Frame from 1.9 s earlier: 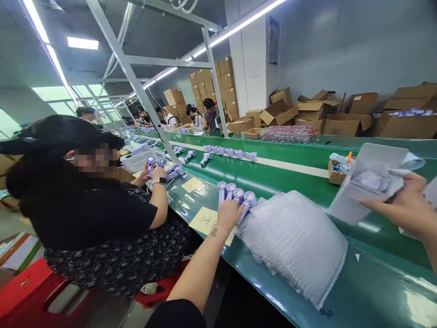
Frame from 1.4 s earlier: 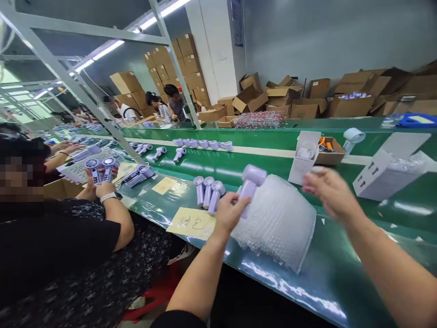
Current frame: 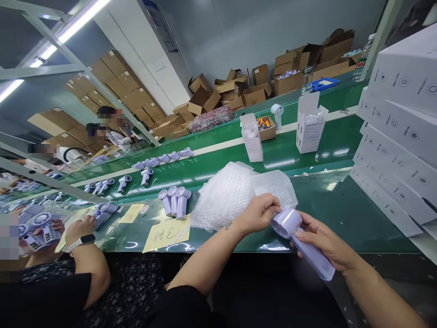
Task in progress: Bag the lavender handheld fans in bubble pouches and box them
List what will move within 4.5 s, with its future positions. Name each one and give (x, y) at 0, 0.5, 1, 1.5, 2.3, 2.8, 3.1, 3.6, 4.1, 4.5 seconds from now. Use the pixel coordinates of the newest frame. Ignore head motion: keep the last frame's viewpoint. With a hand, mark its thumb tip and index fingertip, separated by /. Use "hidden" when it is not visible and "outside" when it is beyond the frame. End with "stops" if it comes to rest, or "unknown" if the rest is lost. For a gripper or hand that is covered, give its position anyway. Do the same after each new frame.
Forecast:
white retail fan box: hidden hidden hidden hidden hidden hidden hidden (277, 180) (260, 195) (265, 179)
lavender handheld fan: (302, 241) (305, 237) (306, 237) (311, 241) (278, 163) (269, 192) (256, 196) (226, 155) (262, 166) hidden
clear bubble pouch: (274, 191) (283, 179) (288, 193) (277, 197) (276, 180) (273, 197) (257, 191) (220, 150) (262, 157) hidden
left hand: (277, 209)/(279, 212) (272, 213)/(278, 210) (280, 205)/(282, 207) (294, 233)/(300, 234) (269, 151)/(266, 155) (265, 177)/(262, 151) (246, 168)/(250, 163) (194, 144)/(200, 144) (260, 157)/(255, 147) (276, 185)/(271, 177)
right hand: (295, 230)/(289, 210) (304, 224)/(300, 208) (303, 227)/(294, 212) (304, 224)/(304, 209) (305, 156)/(315, 158) (253, 153)/(262, 166) unknown

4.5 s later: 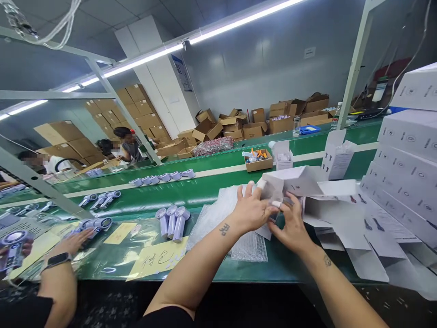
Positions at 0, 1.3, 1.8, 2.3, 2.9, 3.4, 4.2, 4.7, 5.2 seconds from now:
white retail fan box: (271, 200) (241, 153) (257, 156) (265, 159) stops
white retail fan box: (297, 180) (297, 180) (285, 170) (312, 190) (325, 199) (322, 200) stops
lavender handheld fan: (180, 223) (180, 223) (180, 223) (180, 223) (180, 223) (180, 223) (180, 223) (183, 216) (217, 206)
clear bubble pouch: hidden (259, 188) (259, 188) (262, 189) (262, 190) (235, 216) hidden hidden hidden
pile of bubble pouches: (229, 226) (229, 226) (229, 226) (229, 226) (229, 226) (232, 233) (217, 225) (224, 227) (224, 227)
left hand: (279, 208)/(273, 201) (248, 164)/(244, 157) (264, 167)/(262, 159) (252, 195)/(250, 186) (261, 188)/(258, 183) (223, 197)/(224, 197) (219, 253)/(216, 235) (185, 221)/(178, 223) (228, 219)/(223, 220)
right hand: (272, 219)/(276, 202) (304, 191)/(307, 185) (297, 179)/(296, 168) (317, 203)/(320, 190) (292, 203)/(297, 192) (245, 224)/(258, 213) (235, 235)/(241, 218) (246, 245)/(248, 230) (265, 220)/(261, 219)

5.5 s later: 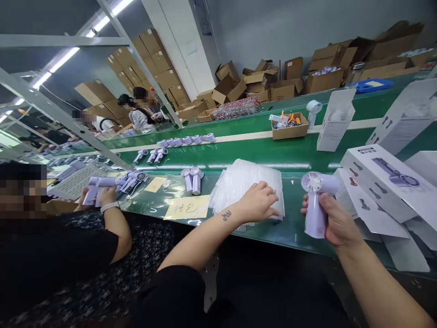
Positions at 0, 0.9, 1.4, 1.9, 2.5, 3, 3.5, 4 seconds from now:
white retail fan box: (389, 178) (389, 178) (389, 178) (389, 178) (389, 178) (402, 188) (417, 149) (330, 188)
lavender handheld fan: (317, 202) (315, 228) (327, 227) (327, 222) (321, 147) (296, 177) (275, 160) (302, 157)
clear bubble pouch: (263, 187) (292, 180) (308, 173) (304, 172) (324, 153) (292, 174) (272, 159) (295, 153)
left hand: (279, 211)/(277, 205) (291, 195)/(289, 196) (295, 207)/(305, 204) (304, 216)/(309, 215) (302, 133)/(297, 134) (292, 154)/(287, 153) (256, 142)/(256, 145) (281, 141)/(276, 143)
right hand: (316, 193)/(307, 192) (311, 216)/(309, 213) (322, 212)/(321, 203) (325, 207)/(327, 201) (353, 130)/(359, 135) (401, 235)/(410, 178) outside/(434, 118) (336, 171)/(332, 150)

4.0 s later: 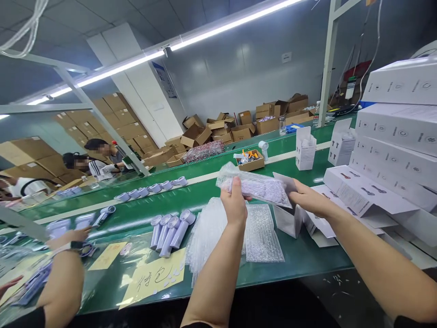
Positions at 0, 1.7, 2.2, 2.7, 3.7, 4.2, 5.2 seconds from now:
white retail fan box: (290, 208) (289, 207) (268, 170) (269, 169) (270, 164) stops
lavender handheld fan: (259, 189) (286, 192) hidden hidden hidden hidden hidden
lavender handheld fan: (182, 229) (182, 229) (182, 229) (182, 223) (334, 280) (312, 271) (306, 256)
clear bubble pouch: (254, 186) (286, 186) (275, 163) hidden hidden hidden hidden
clear bubble pouch: hidden hidden hidden hidden (265, 232) (276, 219) (274, 211)
left hand: (241, 179)/(239, 181) (293, 198)/(285, 187) (219, 190)/(223, 195) (184, 230)/(178, 236) (266, 256)/(267, 257) (281, 239)/(284, 241) (283, 257)/(289, 256)
right hand: (286, 193)/(279, 178) (291, 210)/(293, 184) (279, 180)/(282, 158) unknown

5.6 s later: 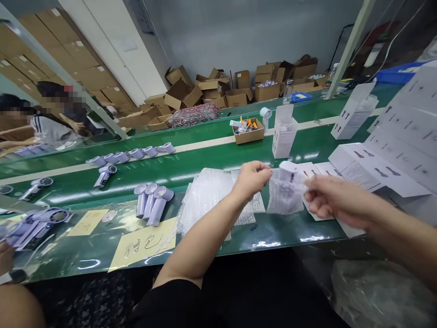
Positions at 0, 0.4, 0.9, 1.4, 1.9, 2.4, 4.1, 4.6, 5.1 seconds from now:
white retail fan box: (311, 178) (311, 178) (308, 177) (268, 193) (277, 205) (279, 204) hidden (269, 134) (269, 134)
lavender handheld fan: (287, 182) (273, 171) (256, 187) (236, 161) (249, 153) (269, 170) hidden hidden hidden
lavender handheld fan: (159, 205) (159, 205) (159, 205) (159, 205) (159, 205) (159, 205) (167, 193) (305, 191) (306, 223)
clear bubble pouch: (285, 192) (272, 171) (251, 184) (230, 158) (243, 151) (259, 166) hidden hidden hidden
clear bubble pouch: hidden hidden hidden hidden (261, 193) (261, 193) (261, 193) (271, 188) (281, 185)
left hand: (272, 176)/(274, 176) (277, 189)/(267, 155) (238, 163)/(235, 162) (199, 142)/(199, 142) (221, 140)/(218, 144) (242, 145)/(237, 149) (167, 194)/(165, 207) (266, 204)/(266, 200) (281, 200)/(282, 204)
right hand: (303, 187)/(306, 189) (289, 160)/(293, 169) (302, 200)/(299, 206) (287, 176)/(295, 182) (293, 198)/(266, 189) (288, 185)/(282, 167) unknown

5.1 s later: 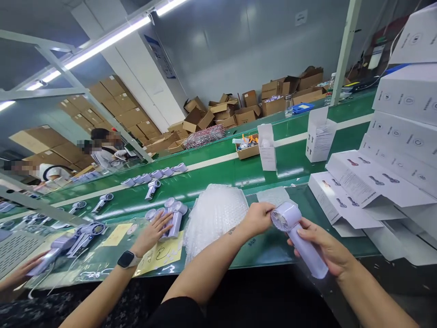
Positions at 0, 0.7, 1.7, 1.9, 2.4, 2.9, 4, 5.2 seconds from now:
white retail fan box: (331, 199) (331, 199) (331, 199) (331, 199) (331, 199) (328, 198) hidden (256, 187)
lavender handheld fan: (299, 237) (303, 245) (279, 207) (281, 190) (267, 170) (242, 191) (226, 179) (251, 191)
clear bubble pouch: (273, 198) (276, 208) (272, 202) (273, 196) (269, 172) (244, 186) (232, 172) (258, 186)
left hand: (274, 212)/(277, 217) (278, 240)/(282, 235) (274, 189)/(273, 191) (271, 181)/(269, 184) (264, 173)/(262, 150) (236, 167)/(237, 169) (214, 159)/(219, 160) (241, 196)/(240, 188)
right hand: (295, 230)/(288, 218) (296, 231)/(296, 218) (275, 192)/(275, 195) (285, 187)/(286, 183) (273, 155)/(277, 149) (349, 219)/(334, 214) unknown

